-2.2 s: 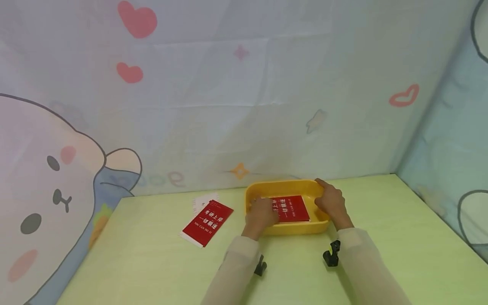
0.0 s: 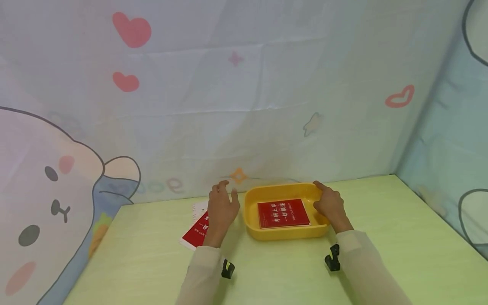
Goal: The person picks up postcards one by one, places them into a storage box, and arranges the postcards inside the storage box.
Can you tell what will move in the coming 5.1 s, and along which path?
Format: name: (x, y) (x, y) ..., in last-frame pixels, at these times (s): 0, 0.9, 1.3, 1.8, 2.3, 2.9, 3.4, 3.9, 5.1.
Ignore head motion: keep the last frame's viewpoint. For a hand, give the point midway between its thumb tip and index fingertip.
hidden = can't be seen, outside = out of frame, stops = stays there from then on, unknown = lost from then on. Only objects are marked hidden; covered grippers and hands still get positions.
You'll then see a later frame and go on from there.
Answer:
red postcard with white text: (200, 230) (200, 230) (210, 227) (208, 226) (208, 224) (210, 217) (210, 217) (211, 214) (217, 202)
left hand: (240, 183) (219, 204) (215, 215) (213, 222) (212, 221) (213, 212) (211, 210) (210, 207) (214, 198)

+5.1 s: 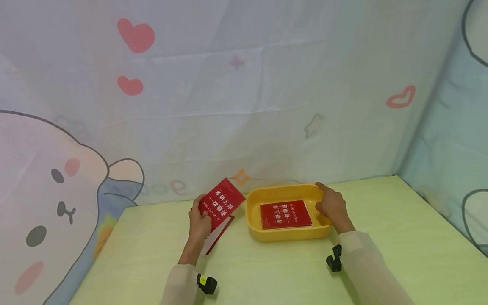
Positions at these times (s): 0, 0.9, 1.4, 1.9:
red postcard with white text: (220, 203) (239, 199) (249, 200) (258, 203)
left hand: (217, 199) (232, 192) (243, 193) (252, 195)

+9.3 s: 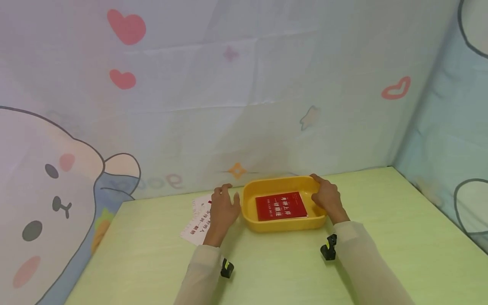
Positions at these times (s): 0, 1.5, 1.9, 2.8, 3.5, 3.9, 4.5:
white postcard with red text: (201, 225) (206, 221) (207, 221) (207, 213) (205, 206) (207, 204) (214, 196)
left hand: (242, 187) (212, 214) (212, 221) (212, 209) (206, 206) (207, 204) (210, 196)

